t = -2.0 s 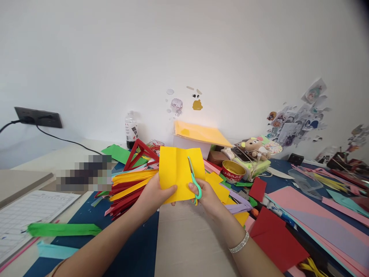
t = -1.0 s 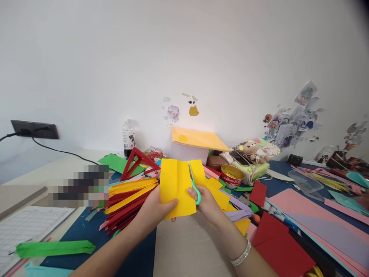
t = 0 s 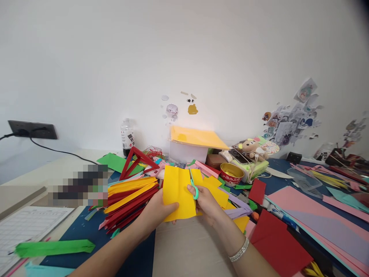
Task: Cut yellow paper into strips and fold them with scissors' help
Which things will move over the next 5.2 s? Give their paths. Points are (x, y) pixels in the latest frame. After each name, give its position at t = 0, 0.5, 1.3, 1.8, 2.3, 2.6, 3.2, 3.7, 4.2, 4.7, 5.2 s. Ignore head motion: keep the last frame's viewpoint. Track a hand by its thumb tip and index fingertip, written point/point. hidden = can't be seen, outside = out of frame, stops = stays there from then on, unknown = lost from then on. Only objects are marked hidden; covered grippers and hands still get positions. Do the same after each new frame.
mint green scissors: (194, 185) (193, 187) (197, 180) (199, 182) (178, 206) (179, 205) (180, 204) (180, 202) (179, 201) (179, 205) (179, 204)
creased yellow paper: (179, 193) (179, 193) (174, 186) (175, 181) (162, 158) (154, 159) (167, 169) (166, 169) (165, 166) (163, 174) (162, 175)
left hand: (183, 203)/(179, 194) (182, 202)/(180, 195) (180, 193)/(173, 187) (175, 186)/(180, 186) (164, 176)/(163, 172) (162, 175)/(160, 173) (174, 185)/(168, 183) (173, 184)/(168, 183) (173, 183)/(170, 181) (166, 178)/(166, 177) (166, 178)/(167, 177)
right hand: (187, 184)/(188, 195) (187, 185)/(184, 193) (189, 180)/(189, 185) (189, 188)/(186, 180) (174, 216)/(169, 208) (174, 218)/(168, 209) (175, 217)/(168, 209) (172, 214)/(169, 209) (170, 213)/(174, 211) (169, 219)/(171, 216) (169, 216)/(173, 214)

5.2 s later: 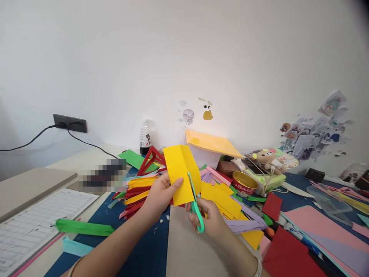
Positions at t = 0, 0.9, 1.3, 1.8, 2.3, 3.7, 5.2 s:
creased yellow paper: (182, 174) (185, 184) (184, 183) (185, 185) (185, 185) (183, 192) (186, 201)
left hand: (186, 178)/(185, 177) (189, 185)/(192, 184) (189, 182)/(188, 178) (192, 184)/(190, 183) (193, 183)/(191, 183) (188, 180)/(187, 180) (194, 187)/(192, 189)
right hand: (187, 215)/(188, 213) (203, 215)/(192, 219) (195, 220)/(191, 222) (200, 217)/(190, 219) (199, 219)/(189, 217) (197, 219)/(189, 219) (197, 210)/(189, 214)

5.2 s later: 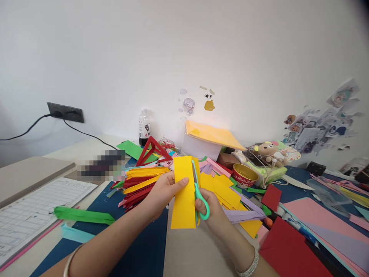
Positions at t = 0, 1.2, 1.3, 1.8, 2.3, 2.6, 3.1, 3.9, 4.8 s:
mint green scissors: (198, 192) (197, 191) (197, 190) (197, 190) (196, 190) (197, 188) (208, 186) (214, 194) (214, 194)
creased yellow paper: (184, 192) (181, 202) (182, 203) (182, 205) (181, 203) (181, 207) (176, 193) (188, 195) (183, 243)
left hand: (193, 178)/(191, 180) (192, 176)/(189, 182) (193, 178)/(190, 183) (194, 178)/(192, 182) (192, 176)/(192, 183) (194, 181)/(194, 187) (183, 169)/(183, 174) (193, 197)/(197, 197) (203, 269)/(205, 239)
right hand: (196, 200)/(188, 204) (193, 195)/(189, 204) (195, 195)/(190, 203) (194, 195)/(189, 202) (191, 194)/(188, 200) (192, 191)/(189, 196) (207, 188)/(212, 180) (204, 182)/(198, 186) (218, 249)/(207, 228)

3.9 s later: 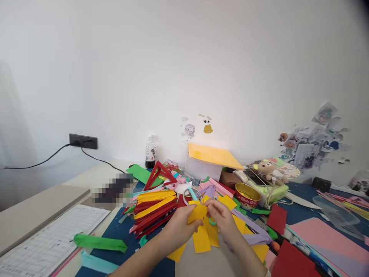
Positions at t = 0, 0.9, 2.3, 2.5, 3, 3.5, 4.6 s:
creased yellow paper: (194, 218) (192, 270) outside outside outside outside outside
left hand: (199, 219)/(202, 219) outside/(214, 266) outside outside outside outside outside
right hand: (208, 204)/(203, 208) (226, 274)/(214, 252) unknown

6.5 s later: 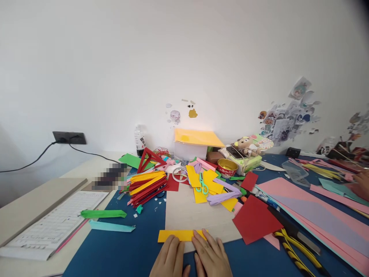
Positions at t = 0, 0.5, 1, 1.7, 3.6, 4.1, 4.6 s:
creased yellow paper: (183, 235) (184, 234) (186, 236) (163, 235) hidden hidden (187, 212)
left hand: (187, 260)/(185, 244) (188, 261)/(185, 243) (190, 261)/(190, 245) (187, 229)/(187, 234) (192, 217)/(191, 210) (193, 215)/(191, 207) (190, 224)/(192, 222)
right hand: (200, 252)/(191, 239) (200, 253)/(191, 237) (207, 248)/(196, 241) (198, 227)/(197, 234) unknown

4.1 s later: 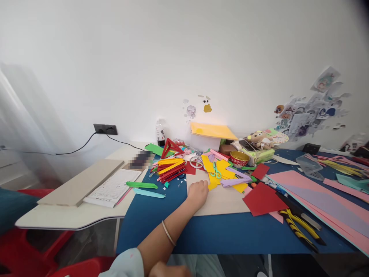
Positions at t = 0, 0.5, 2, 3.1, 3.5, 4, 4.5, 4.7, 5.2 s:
creased yellow paper: hidden (204, 187) (206, 194) (199, 198) (201, 201) (203, 201) (199, 200) stops
left hand: (208, 192)/(206, 186) (207, 196)/(208, 196) (210, 210)/(214, 215) (206, 203)/(210, 196) (209, 208)/(209, 194) (204, 209)/(209, 202) (203, 209)/(208, 204) (204, 210)/(207, 204) (203, 212)/(208, 202)

